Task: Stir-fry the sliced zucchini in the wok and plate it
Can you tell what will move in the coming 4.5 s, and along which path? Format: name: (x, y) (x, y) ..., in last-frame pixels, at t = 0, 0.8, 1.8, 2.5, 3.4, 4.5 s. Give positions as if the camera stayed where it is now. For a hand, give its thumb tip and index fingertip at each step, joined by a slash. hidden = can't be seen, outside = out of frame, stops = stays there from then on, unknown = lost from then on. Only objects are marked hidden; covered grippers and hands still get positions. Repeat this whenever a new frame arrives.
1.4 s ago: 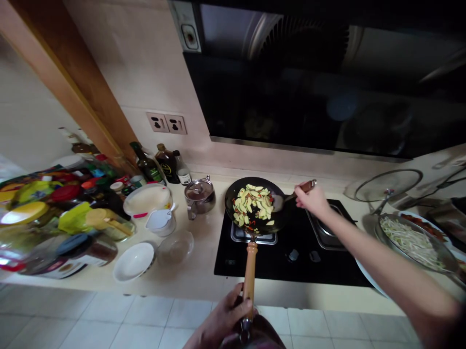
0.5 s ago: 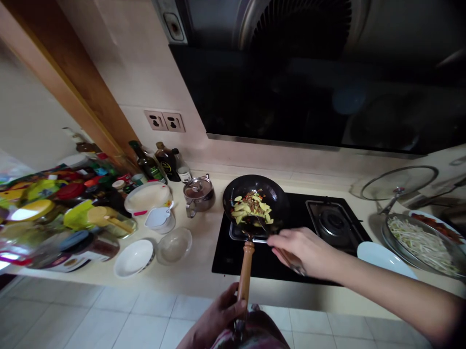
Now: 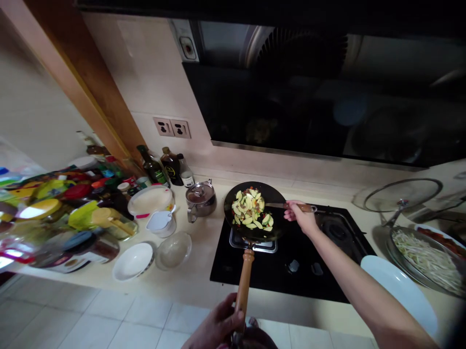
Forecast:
metal spatula with wooden handle: (284, 206) (298, 252) (285, 191) (294, 208) (303, 227) (303, 229)
sliced zucchini with chili: (251, 209) (254, 221) (251, 213) stops
left hand: (244, 313)/(249, 303) (245, 313)/(248, 300) (243, 310)/(246, 305) (242, 308)/(244, 303) (244, 308)/(245, 300) (230, 302)/(237, 302)
right hand: (292, 200)/(289, 203) (301, 265)/(290, 266) (290, 188)/(287, 190) (302, 209)/(297, 208) (319, 232)/(314, 229) (313, 231)/(308, 228)

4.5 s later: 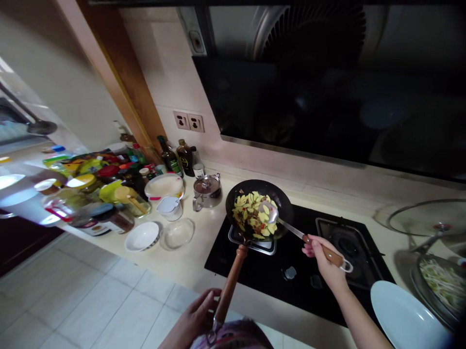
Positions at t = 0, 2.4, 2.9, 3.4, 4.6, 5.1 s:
metal spatula with wooden handle: (301, 235) (279, 241) (270, 221) (295, 233) (307, 224) (311, 227)
clear water pitcher with white lid: hidden hidden hidden (159, 236) (226, 211) (200, 226)
right hand: (311, 238)/(308, 234) (293, 249)/(291, 246) (271, 225)/(274, 222) (311, 234)/(306, 234) (320, 218)/(311, 221) (325, 237)/(319, 230)

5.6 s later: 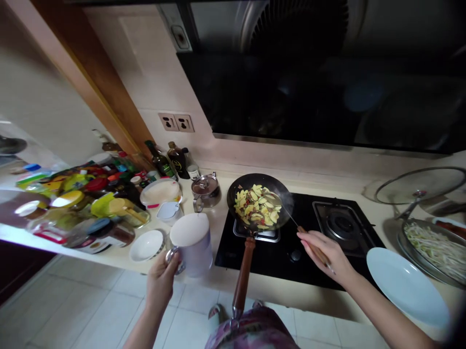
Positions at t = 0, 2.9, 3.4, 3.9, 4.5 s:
white ceramic bowl: (147, 245) hidden hidden outside outside
right hand: (306, 249)/(296, 239) outside outside outside outside

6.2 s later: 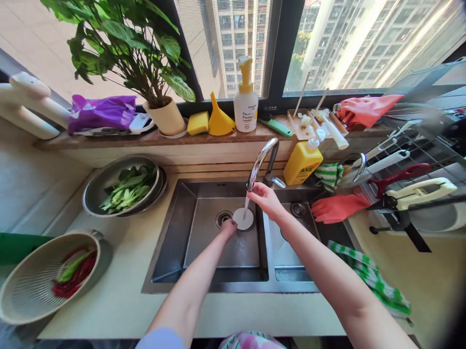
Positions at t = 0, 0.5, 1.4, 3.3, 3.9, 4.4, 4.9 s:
left hand: (240, 221)/(237, 219) (228, 260)/(226, 258) (239, 218)/(236, 216) unknown
right hand: (247, 193)/(246, 188) (277, 190)/(276, 178) (280, 189)/(275, 178) unknown

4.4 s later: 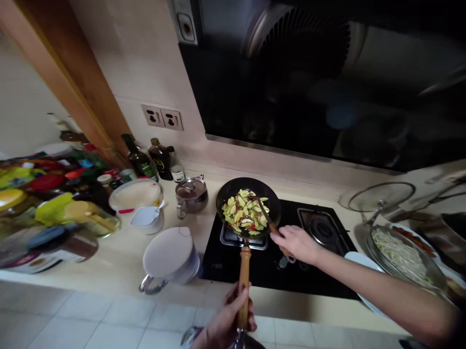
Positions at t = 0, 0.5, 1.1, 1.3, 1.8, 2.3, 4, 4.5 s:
metal spatula with wooden handle: (272, 226) (275, 198) (274, 199) (286, 197) (286, 196) (282, 195) (285, 204) (282, 202)
sliced zucchini with chili: (245, 211) (244, 210) (238, 212) (240, 211) (239, 209) (241, 203) (244, 218) (249, 206)
left hand: (247, 287)/(250, 286) (249, 284)/(248, 290) (249, 284)/(247, 291) (249, 284)/(247, 291) (249, 284)/(247, 291) (249, 283)/(245, 291) (165, 284)/(157, 289) (251, 291)/(250, 288)
right hand: (281, 239)/(272, 236) (287, 194)/(284, 194) (283, 194)/(280, 193) (287, 190)/(288, 190) (285, 188)/(287, 189) (285, 185)/(287, 188) (286, 187)/(287, 192) (293, 188)/(290, 194)

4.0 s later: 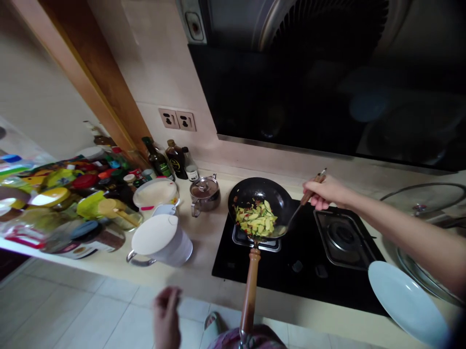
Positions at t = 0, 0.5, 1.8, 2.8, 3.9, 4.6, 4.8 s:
metal spatula with wooden handle: (300, 207) (297, 205) hidden (285, 202) (279, 234) (302, 209) (291, 206)
sliced zucchini with chili: (256, 219) (261, 207) (257, 207) (258, 216) (257, 217) (256, 207) (255, 207)
left hand: (179, 280)/(172, 283) (263, 296)/(261, 293) (223, 216)/(220, 216) (261, 280)/(257, 288) (255, 280)/(249, 286) stops

